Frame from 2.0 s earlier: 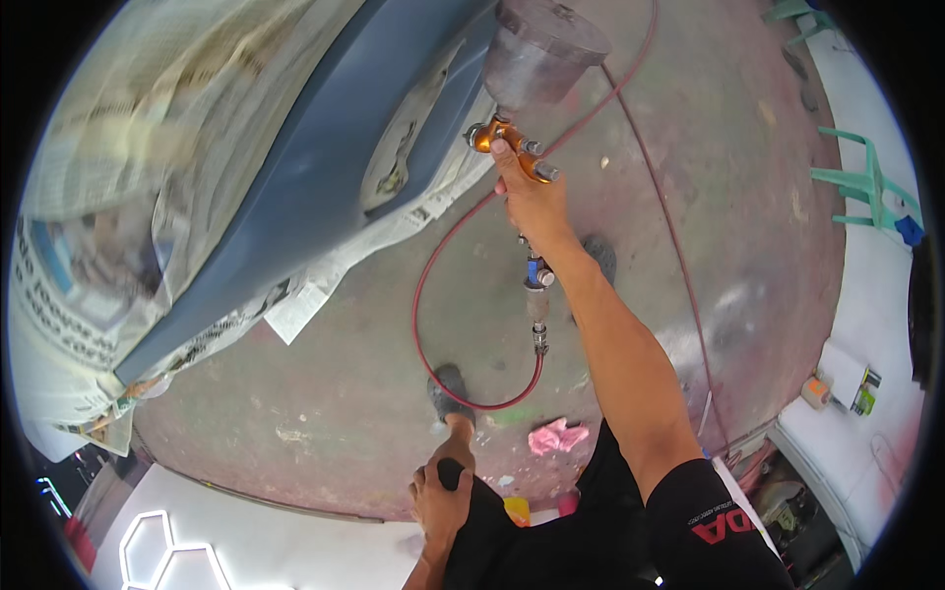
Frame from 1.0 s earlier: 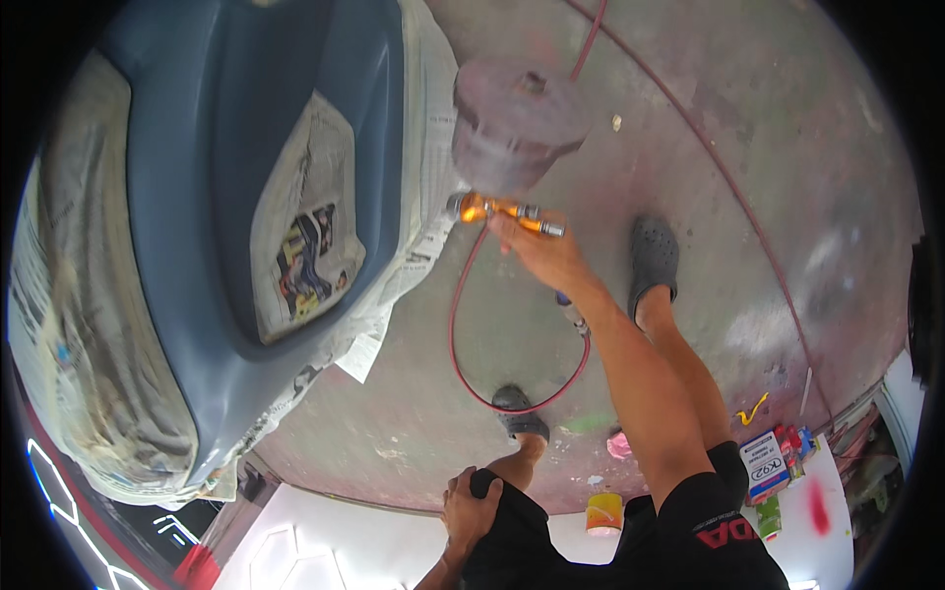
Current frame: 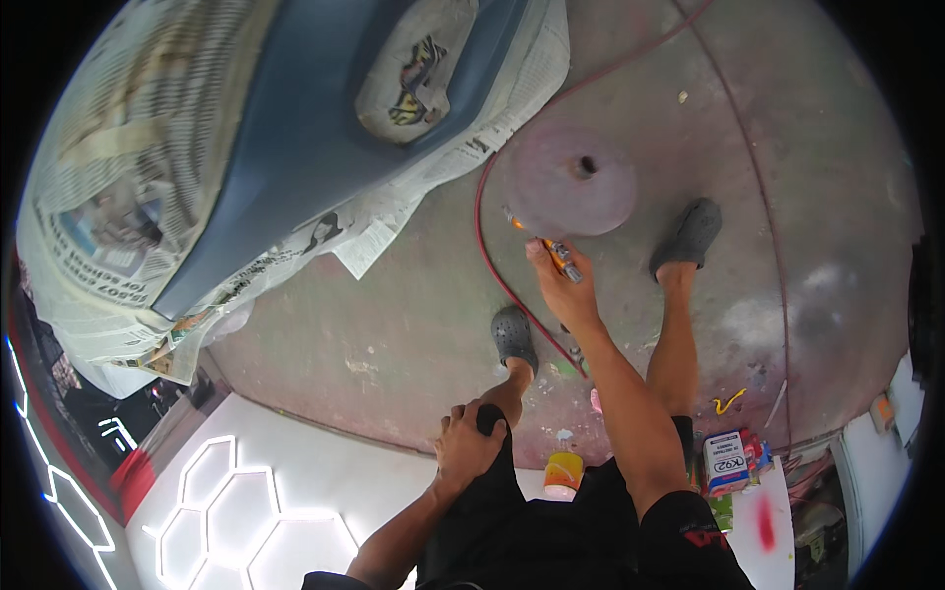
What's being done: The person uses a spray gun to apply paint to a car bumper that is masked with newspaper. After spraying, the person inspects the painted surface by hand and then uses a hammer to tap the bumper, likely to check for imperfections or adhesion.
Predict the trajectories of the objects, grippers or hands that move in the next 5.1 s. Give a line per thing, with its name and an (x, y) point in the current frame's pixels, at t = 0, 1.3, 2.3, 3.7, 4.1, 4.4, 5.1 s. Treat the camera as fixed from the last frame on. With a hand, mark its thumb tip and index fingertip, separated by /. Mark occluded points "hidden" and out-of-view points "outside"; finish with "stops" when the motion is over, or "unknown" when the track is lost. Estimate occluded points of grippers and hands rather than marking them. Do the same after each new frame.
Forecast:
orange spray gun with grey paint cup: (561, 214) hidden hidden hidden hidden outside hidden
left hand: (500, 425)/(479, 402) (589, 491)/(563, 471) (600, 503)/(570, 488) (793, 296)/(718, 239) (809, 185)/(734, 130) (813, 108)/(732, 68) unknown

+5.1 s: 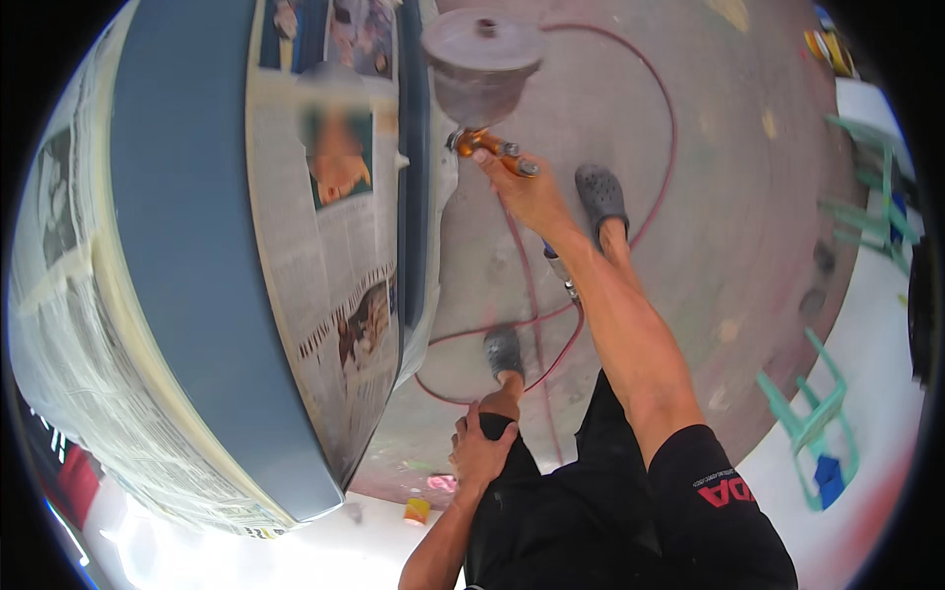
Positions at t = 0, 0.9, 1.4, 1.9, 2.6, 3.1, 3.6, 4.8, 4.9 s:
orange spray gun with grey paint cup: (484, 121) (567, 4) (547, 273) (602, 280) outside outside outside outside outside
left hand: (515, 428)/(474, 404) (657, 399)/(608, 407) (748, 374)/(716, 384) (776, 374)/(748, 384) (796, 318)/(766, 344) (724, 60)/(687, 60) (692, 69)/(648, 67) (707, 96)/(669, 92) (702, 96)/(665, 92)
right hand: (480, 153)/(483, 168) (543, 41)/(544, 51) (554, 319)/(541, 303) (590, 334)/(592, 320) outside outside outside outside outside

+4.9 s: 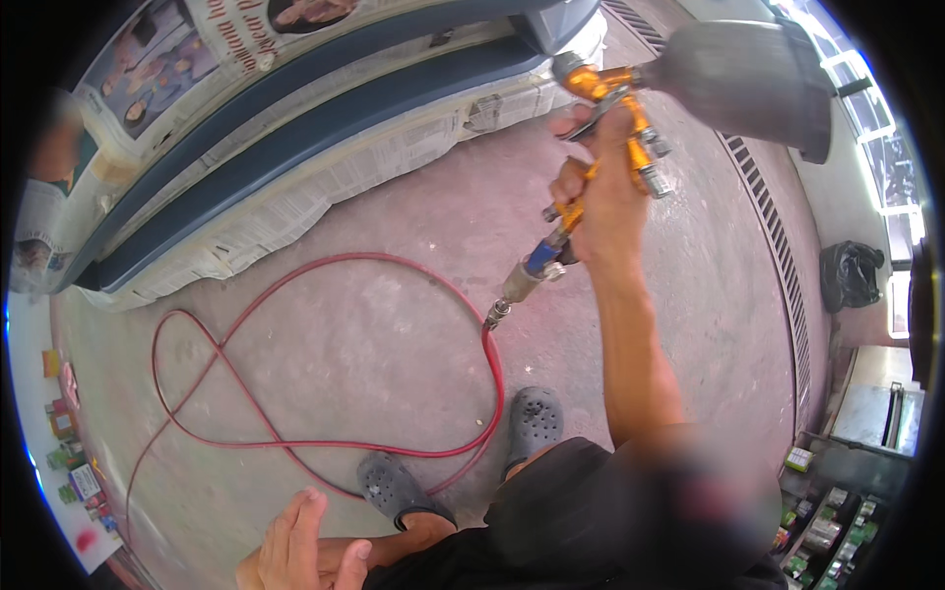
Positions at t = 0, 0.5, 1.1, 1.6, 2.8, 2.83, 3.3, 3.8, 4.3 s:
orange spray gun with grey paint cup: (650, 91) (610, 105) (500, 61) (469, 54) (673, 79) (672, 74) (778, 68) (679, 21) (683, 22)
left hand: (363, 550)/(318, 497) (371, 530)/(336, 481) (398, 540)/(358, 492) (394, 548)/(355, 498) (278, 461)/(262, 458) (285, 466)/(267, 463) (492, 581)/(448, 537) (863, 385)/(845, 359) (861, 316)/(845, 302)
right hand: (626, 107)/(579, 113) (586, 118)/(570, 134) (465, 105)/(453, 137) (435, 98)/(432, 147) (659, 84)/(625, 99) (662, 79)/(628, 96) (785, 61)/(745, 86) (688, 21)/(670, 42) (684, 18)/(664, 33)

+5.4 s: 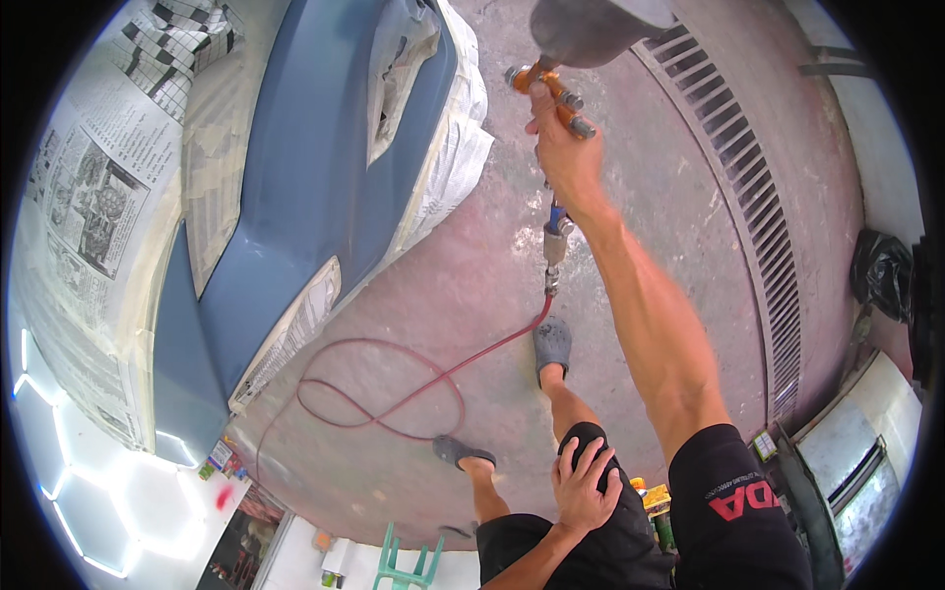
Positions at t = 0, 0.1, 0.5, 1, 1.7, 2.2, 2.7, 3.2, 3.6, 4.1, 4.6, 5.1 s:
orange spray gun with grey paint cup: (554, 74) (537, 102) (509, 216) (478, 271) (511, 307) (598, 145) (497, 234) (415, 340) outside outside (458, 138) (349, 360)
left hand: (615, 471)/(612, 451) (615, 471)/(613, 451) (616, 473)/(610, 456) (615, 482)/(611, 465) (613, 489)/(611, 471) (613, 487)/(610, 471) (598, 508)/(587, 485) (632, 582)/(640, 548) (718, 507)/(717, 469) (784, 451)/(774, 416) (782, 459)/(776, 423) (764, 476)/(760, 439)
right hand: (532, 93)/(524, 107) (518, 129)/(511, 133) (493, 252)/(488, 251) (473, 321)/(471, 316) (499, 354)/(497, 344) (552, 216)/(548, 238) (474, 337)/(494, 334) (408, 441)/(432, 400) (487, 111)/(494, 166) outside/(585, 3) (460, 228)/(445, 248) (368, 424)/(406, 419)

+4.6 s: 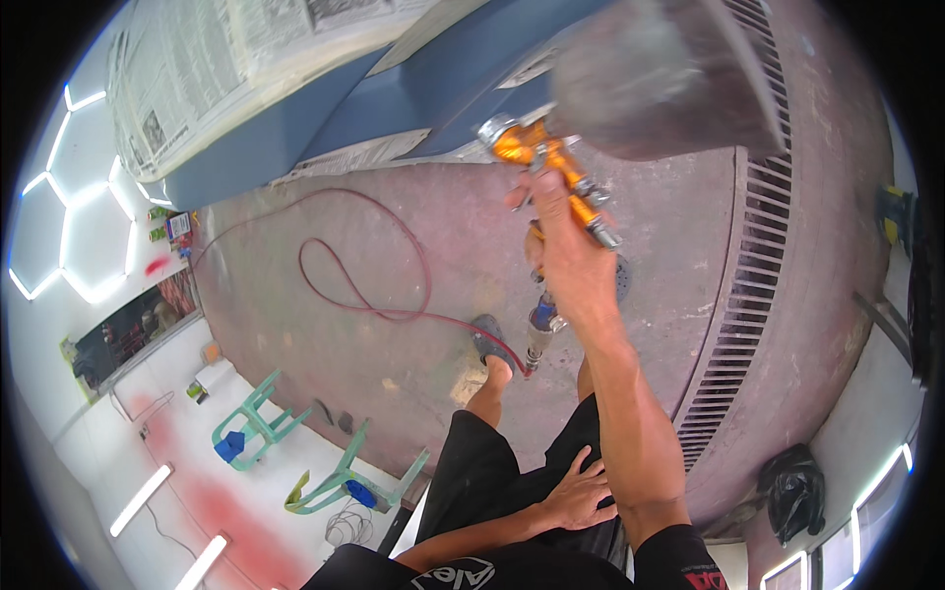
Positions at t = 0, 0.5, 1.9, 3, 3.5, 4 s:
orange spray gun with grey paint cup: (569, 133) (430, 189) hidden (668, 502) (507, 558) (562, 578)
left hand: (615, 510)/(627, 480) (593, 512)/(608, 484) (650, 482)/(652, 453) (640, 529)/(614, 508) (545, 550)/(527, 544) (603, 570)/(598, 560)
right hand: (537, 172)/(516, 176) (413, 227)/(421, 248) (811, 43)/(780, 54) (619, 543)/(620, 525) outside (780, 559)/(787, 541)

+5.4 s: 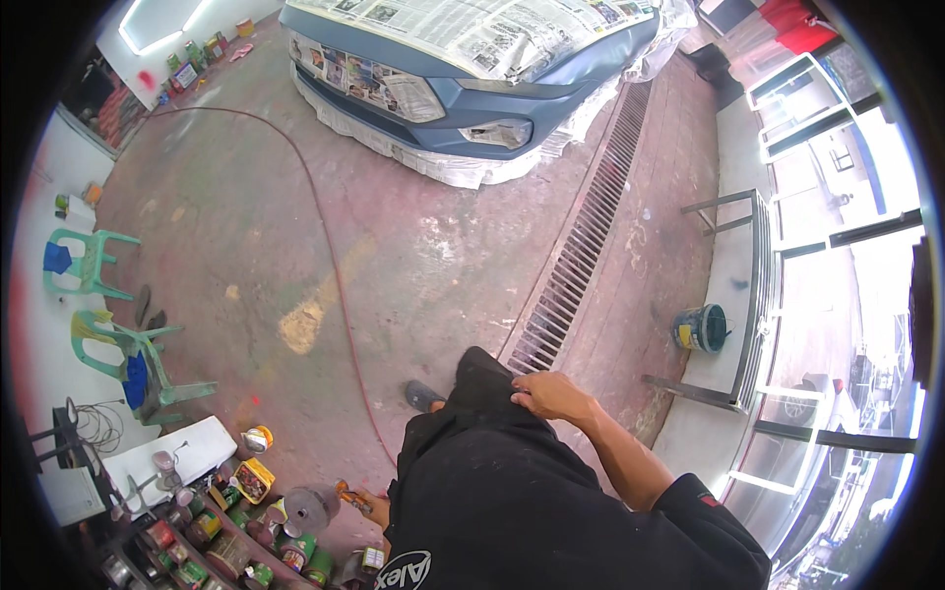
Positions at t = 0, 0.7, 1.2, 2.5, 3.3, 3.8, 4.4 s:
orange spray gun with grey paint cup: (325, 506) (252, 461) (195, 398) (210, 395) stops
left hand: (358, 488)/(354, 486) (298, 447)/(299, 450) (242, 400)/(249, 407) (243, 395)/(245, 397) (246, 395)/(253, 414) (266, 405)/(277, 409) (244, 357)/(248, 363)
right hand: (515, 399)/(517, 386) (377, 277)/(386, 273) (348, 245)/(354, 237) (242, 310)/(257, 310) (242, 323)/(257, 321) (247, 349)/(261, 351) (361, 419)/(371, 422)

